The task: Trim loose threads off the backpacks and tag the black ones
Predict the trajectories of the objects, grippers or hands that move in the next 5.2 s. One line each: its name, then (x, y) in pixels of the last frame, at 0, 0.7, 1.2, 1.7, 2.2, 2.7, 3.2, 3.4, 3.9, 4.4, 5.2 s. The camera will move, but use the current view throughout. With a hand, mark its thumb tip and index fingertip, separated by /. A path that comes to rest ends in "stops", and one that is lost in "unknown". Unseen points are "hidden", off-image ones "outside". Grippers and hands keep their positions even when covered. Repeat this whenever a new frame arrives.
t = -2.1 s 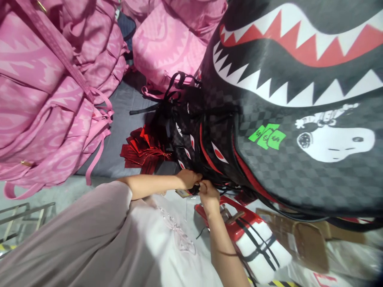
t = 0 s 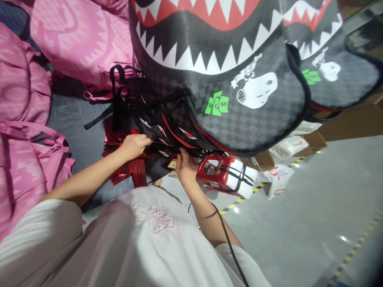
red hang tag with yellow label: (139, 170) (180, 165) (168, 161) (185, 166) (184, 168) (181, 169) hidden hidden hidden (182, 168) (178, 168)
left hand: (145, 143)/(150, 143) (175, 155)/(176, 155) (172, 153)/(174, 153) (181, 160)/(184, 161) (181, 160)/(185, 161) (180, 161)/(180, 161) (183, 160)/(179, 159) (184, 161)/(181, 160) (183, 161)/(179, 158) (181, 161)/(181, 164) (178, 162)/(178, 160)
right hand: (176, 155)/(176, 149) (195, 157)/(190, 156) (196, 158)/(191, 156) (189, 161)/(188, 163) (189, 162)/(189, 166) (187, 163)/(187, 167) (188, 162)/(189, 166) (189, 161)/(190, 166) (189, 161)/(188, 165) (188, 160)/(189, 165) (183, 161)/(183, 165)

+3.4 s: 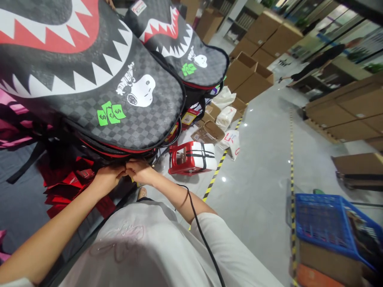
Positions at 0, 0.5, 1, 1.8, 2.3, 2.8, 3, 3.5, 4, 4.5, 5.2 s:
red hang tag with yellow label: hidden hidden (131, 178) (133, 177) (131, 179) (131, 179) (132, 179) (132, 179) (132, 179) (120, 172) (132, 177)
left hand: (124, 172)/(125, 172) (125, 172)/(123, 170) (121, 174)/(124, 176) (119, 176)/(121, 173) (118, 175)/(120, 175) (118, 176)/(121, 174) (117, 175)/(119, 173) (116, 176)/(118, 175) (117, 177)/(121, 175) (85, 191)/(88, 189) (64, 203)/(69, 201)
right hand: (127, 171)/(129, 175) (127, 171)/(128, 175) (127, 170)/(128, 175) (121, 173)/(124, 176) (120, 174)/(121, 178) (119, 173)/(121, 177) (119, 174)/(120, 177) (118, 174)/(120, 177) (119, 174)/(121, 177) (114, 180)/(111, 177) (92, 182)/(90, 183)

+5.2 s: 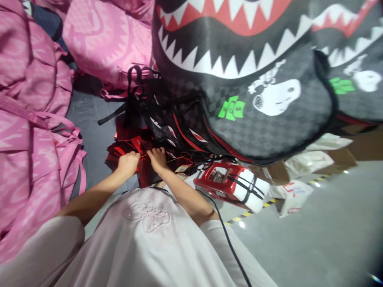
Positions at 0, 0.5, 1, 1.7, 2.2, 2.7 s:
red hang tag with yellow label: (144, 171) (158, 176) (179, 179) (213, 183) (226, 181) (226, 179)
left hand: (133, 158)/(135, 159) (170, 154)/(172, 153) (209, 160)/(212, 160) (223, 168)/(219, 166) (235, 174)/(234, 173) (231, 174)/(228, 173)
right hand: (154, 154)/(150, 153) (225, 170)/(230, 164) (240, 171)/(237, 164) (270, 177)/(270, 175) (248, 178)/(243, 178) (243, 177)/(237, 180)

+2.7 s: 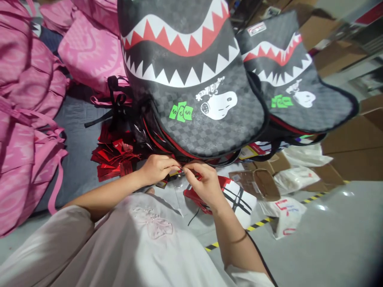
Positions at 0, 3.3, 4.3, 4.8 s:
bunch of red hang tags: (114, 156) (114, 156) (110, 155) (132, 191)
red hang tag with yellow label: (174, 172) hidden (162, 160) (162, 160)
left hand: (178, 168)/(180, 168) (174, 173)/(176, 169) (132, 157)/(134, 151) (145, 179)/(147, 179)
right hand: (185, 169)/(181, 172) (175, 171)/(181, 168) (178, 184)/(181, 175) (218, 245)/(212, 235)

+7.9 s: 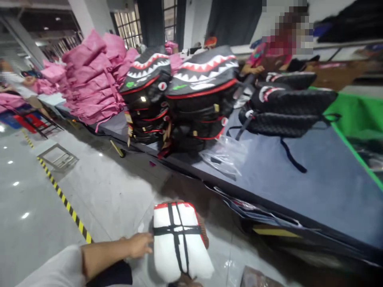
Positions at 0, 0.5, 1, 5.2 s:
red hang tag with yellow label: (133, 130) (133, 130) (131, 131) (122, 116)

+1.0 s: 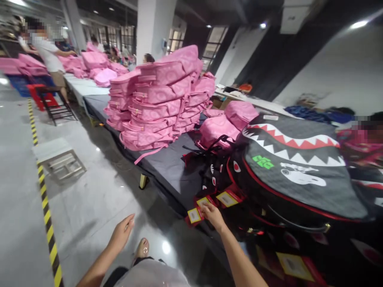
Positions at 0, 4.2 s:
red hang tag with yellow label: (203, 203) (215, 192)
left hand: (130, 219)/(133, 215) (178, 170)/(177, 171)
right hand: (202, 205)/(200, 204) (224, 255)/(215, 259)

